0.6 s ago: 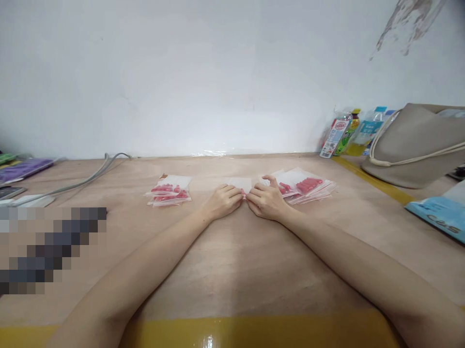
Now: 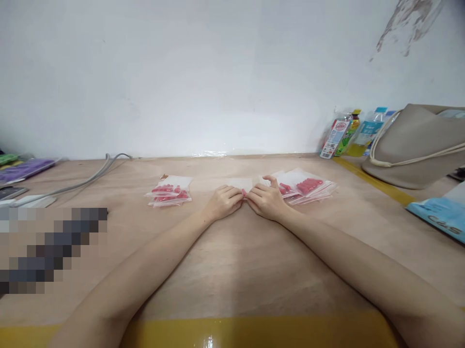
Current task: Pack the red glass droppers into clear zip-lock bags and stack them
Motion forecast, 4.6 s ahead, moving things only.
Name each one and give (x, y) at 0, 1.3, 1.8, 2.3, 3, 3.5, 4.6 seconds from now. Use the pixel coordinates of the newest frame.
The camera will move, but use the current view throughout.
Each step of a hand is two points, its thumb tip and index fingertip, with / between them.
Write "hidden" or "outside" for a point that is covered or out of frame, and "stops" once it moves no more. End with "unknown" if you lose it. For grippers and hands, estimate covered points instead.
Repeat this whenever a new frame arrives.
clear zip-lock bag of red droppers: (239, 189) (238, 190) (278, 185) (275, 183) (280, 184) stops
clear zip-lock bag of red droppers: (171, 187) (171, 187) (176, 187) (216, 190) (235, 190) stops
left hand: (243, 198)/(243, 199) (224, 203)/(222, 196) (183, 181)/(179, 181) (232, 198)/(223, 197) (229, 203)/(231, 202) (226, 200)/(226, 203) (243, 199)/(240, 202)
right hand: (248, 195)/(249, 199) (252, 197)/(244, 196) (292, 189)/(288, 188) (264, 198)/(268, 194) (252, 200)/(252, 201) (253, 197)/(255, 200) (247, 198)/(251, 201)

